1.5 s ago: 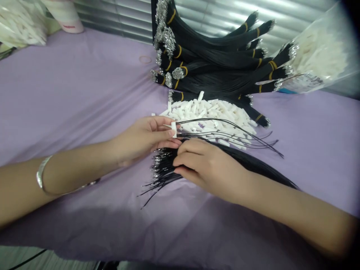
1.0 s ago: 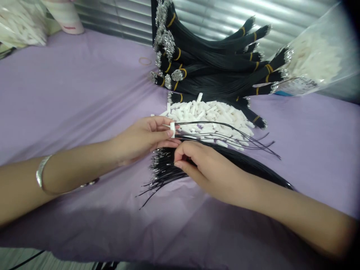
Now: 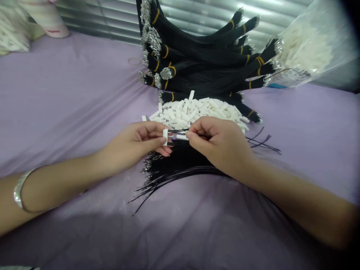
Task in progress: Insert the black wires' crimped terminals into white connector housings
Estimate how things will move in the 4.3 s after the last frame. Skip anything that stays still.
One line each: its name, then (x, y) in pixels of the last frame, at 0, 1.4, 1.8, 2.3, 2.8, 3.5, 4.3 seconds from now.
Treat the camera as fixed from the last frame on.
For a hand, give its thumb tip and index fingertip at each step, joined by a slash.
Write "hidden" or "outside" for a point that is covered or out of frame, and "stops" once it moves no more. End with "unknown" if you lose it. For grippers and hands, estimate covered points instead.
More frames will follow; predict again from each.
black wire with crimped terminals: hidden (199, 99) (199, 99) (199, 99) hidden hidden (224, 132)
left hand: (172, 141)/(173, 137) (173, 143)/(176, 139) (173, 141)/(175, 140) (174, 143)/(178, 144) (173, 142)/(173, 134) stops
right hand: (191, 136)/(191, 142) (187, 139)/(188, 145) (191, 131)/(189, 137) (180, 138)/(180, 146) (180, 107)/(179, 113) (169, 96)/(167, 100) (187, 136)/(187, 139)

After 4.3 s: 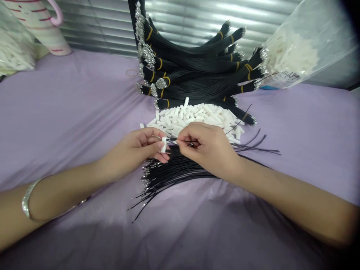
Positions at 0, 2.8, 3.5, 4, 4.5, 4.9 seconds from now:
white connector housing: hidden hidden (172, 137) (138, 127) (151, 140) (157, 152)
left hand: (167, 144)/(167, 141) (154, 146)/(160, 131) (174, 137)/(174, 135) (144, 127)/(147, 131) (156, 140)/(158, 141) (159, 153)/(162, 153)
right hand: (183, 142)/(183, 145) (197, 140)/(197, 142) (171, 148)/(177, 148) (157, 183)/(160, 181) (166, 162)/(164, 162) (174, 158)/(175, 163)

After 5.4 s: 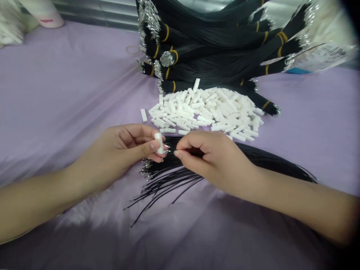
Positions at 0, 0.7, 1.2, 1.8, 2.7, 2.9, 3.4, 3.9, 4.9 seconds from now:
white connector housing: (159, 143) (161, 145) (161, 146) (161, 146) (161, 145) (161, 146) (164, 145) (166, 146) (160, 142)
left hand: (164, 145)/(165, 143) (166, 147)/(164, 147) (168, 148)/(165, 147) (165, 148)/(164, 145) (168, 145)/(166, 144) (168, 146)/(166, 144) (167, 149)/(169, 144) (165, 154)/(172, 148) (166, 148)/(168, 148)
right hand: (180, 153)/(182, 161) (179, 155)/(185, 163) (178, 157)/(181, 164) (176, 156)/(179, 163) (177, 156)/(176, 163) (176, 157)/(175, 163) (172, 156)/(172, 161) (173, 158)/(171, 164) (181, 147)/(178, 152)

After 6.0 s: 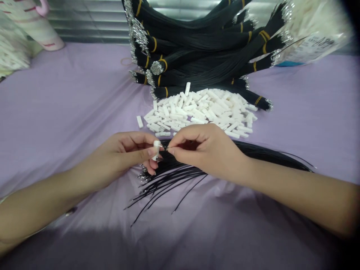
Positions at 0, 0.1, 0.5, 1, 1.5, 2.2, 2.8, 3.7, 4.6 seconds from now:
black wire with crimped terminals: hidden hidden hidden (240, 164) (241, 162) (249, 154) (246, 157) (232, 138) (229, 132)
left hand: (161, 155)/(164, 152) (162, 155)/(165, 152) (164, 156)/(164, 156) (159, 147)/(159, 150) (158, 150)/(159, 151) (160, 152)/(163, 146) (163, 155)/(163, 149) (160, 151)/(163, 145) (161, 151)/(162, 147)
right hand: (174, 152)/(172, 157) (174, 152)/(172, 156) (171, 152)/(169, 158) (186, 197)/(187, 202) (186, 191)/(186, 197) (175, 147)/(175, 151) (172, 147)/(174, 152) (173, 146)/(173, 151) (170, 144)/(169, 146)

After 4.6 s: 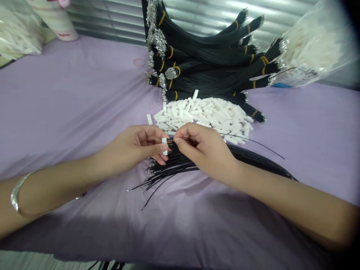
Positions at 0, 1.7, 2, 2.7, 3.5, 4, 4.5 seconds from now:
white connector housing: (165, 146) hidden (226, 153) (156, 128) (155, 130) (160, 143) (163, 147)
left hand: (171, 147)/(172, 144) (179, 195)/(198, 150) (175, 165)/(188, 139) (162, 131)/(164, 134) (163, 132)/(165, 131) (166, 143)/(168, 139) (169, 148)/(172, 143)

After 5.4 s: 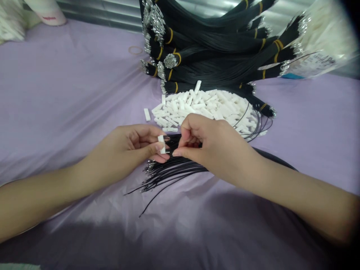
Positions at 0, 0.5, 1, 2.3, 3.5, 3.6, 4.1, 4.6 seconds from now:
white connector housing: (162, 144) (162, 145) (157, 133) (158, 140) (159, 138) (158, 138) (159, 141) (160, 142)
black wire with crimped terminals: (225, 133) (224, 133) (214, 130) (220, 132) hidden hidden hidden hidden
black wire with crimped terminals: hidden hidden hidden hidden (230, 144) (233, 146) (246, 145) (235, 144)
left hand: (169, 146)/(170, 144) (169, 147)/(173, 142) (165, 134)/(165, 131) (166, 140)/(169, 136) (166, 139)/(166, 136) (166, 139)/(167, 137) (168, 141)/(168, 141) (169, 143)/(169, 143)
right hand: (178, 151)/(187, 143) (173, 152)/(185, 144) (167, 164)/(166, 167) (184, 150)/(180, 154) (172, 144)/(170, 147) (171, 143)/(169, 146) (189, 127)/(189, 129) (179, 138)/(180, 144)

